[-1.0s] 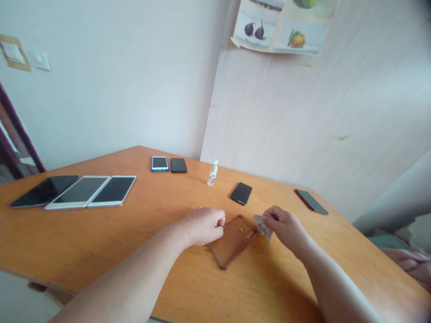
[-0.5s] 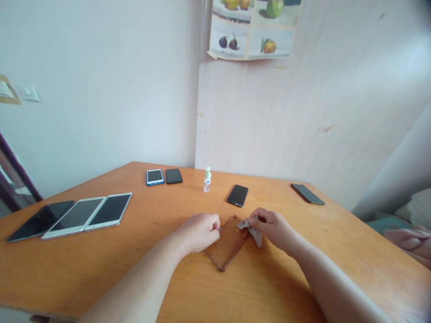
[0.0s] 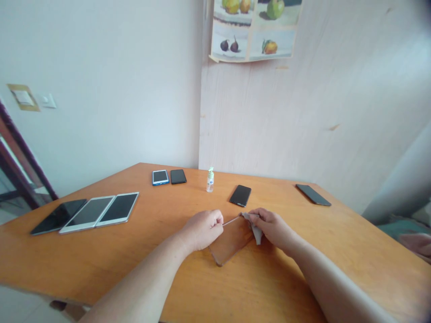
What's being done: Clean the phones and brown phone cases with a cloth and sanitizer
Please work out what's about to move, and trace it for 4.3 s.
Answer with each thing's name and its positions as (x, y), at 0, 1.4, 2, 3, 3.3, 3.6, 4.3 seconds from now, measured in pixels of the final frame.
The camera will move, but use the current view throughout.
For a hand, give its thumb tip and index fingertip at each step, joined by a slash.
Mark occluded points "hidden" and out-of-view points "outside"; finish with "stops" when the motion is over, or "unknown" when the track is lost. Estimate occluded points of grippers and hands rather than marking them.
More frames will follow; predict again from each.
translucent brown phone case: (231, 240) (229, 235) (228, 231) (226, 236) (226, 235) (218, 229) (229, 234)
small grey cloth: (255, 229) (252, 235) hidden (256, 230) (254, 225) (250, 230) (246, 211)
left hand: (218, 227)/(220, 229) (226, 215)/(222, 223) (224, 212)/(220, 221) (226, 256)/(217, 237) (220, 257)/(217, 255) (207, 239)/(207, 248) (213, 249)/(213, 252)
right hand: (252, 215)/(250, 220) (248, 220)/(254, 240) unknown

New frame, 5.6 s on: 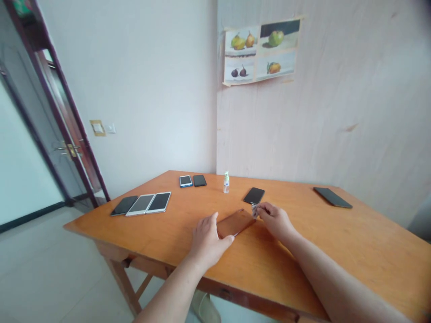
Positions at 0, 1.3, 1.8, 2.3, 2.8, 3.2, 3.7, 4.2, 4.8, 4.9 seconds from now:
translucent brown phone case: (234, 223) (234, 232) (235, 232) (230, 232) (230, 235) (228, 236) (233, 233) (238, 231) stops
small grey cloth: (255, 211) (246, 222) (250, 230) (238, 231) (235, 228) (237, 225) (240, 220) (258, 215) (262, 219) (256, 222)
left hand: (230, 236)/(219, 215) (238, 248)/(229, 221) (237, 252)/(225, 217) (234, 247)/(225, 218) (233, 247)/(225, 217) (232, 247)/(224, 215) (234, 247)/(225, 217) (235, 247)/(226, 218) (234, 247)/(228, 224) (234, 247)/(228, 224)
right hand: (259, 209)/(254, 211) (249, 227)/(246, 219) (253, 225)/(253, 228) (245, 233)/(240, 233) (242, 230)/(239, 233) (232, 230)/(229, 231) (241, 221)/(242, 224) (257, 215)/(257, 219) (262, 219)/(262, 222) (258, 224)/(257, 227)

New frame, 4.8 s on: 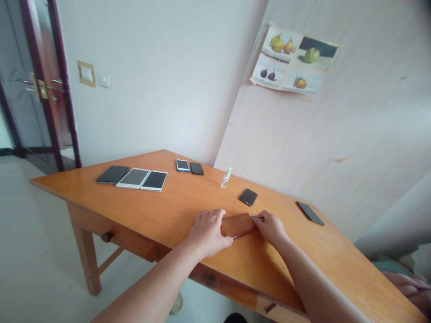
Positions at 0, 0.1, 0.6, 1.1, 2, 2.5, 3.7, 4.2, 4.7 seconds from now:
translucent brown phone case: (236, 225) (235, 225) (237, 225) (233, 225) (227, 227) (226, 225) (235, 222) (239, 215) (238, 214)
small grey cloth: (255, 219) (249, 221) (258, 221) (239, 228) (230, 222) hidden (246, 211) (249, 208) (248, 207)
left hand: (229, 239)/(226, 217) (229, 239)/(226, 218) (229, 239)/(226, 219) (230, 239)/(226, 219) (228, 239)/(226, 217) (227, 238)/(225, 215) (229, 234)/(228, 216) (230, 225)/(230, 207) (230, 222)/(229, 206)
right hand: (255, 219)/(254, 222) (251, 223)/(250, 225) (262, 225)/(257, 226) (249, 231)/(242, 229) (237, 226)/(231, 228) (234, 222)/(227, 222) (249, 212)/(244, 209) (250, 208)/(246, 206) (251, 209)/(250, 203)

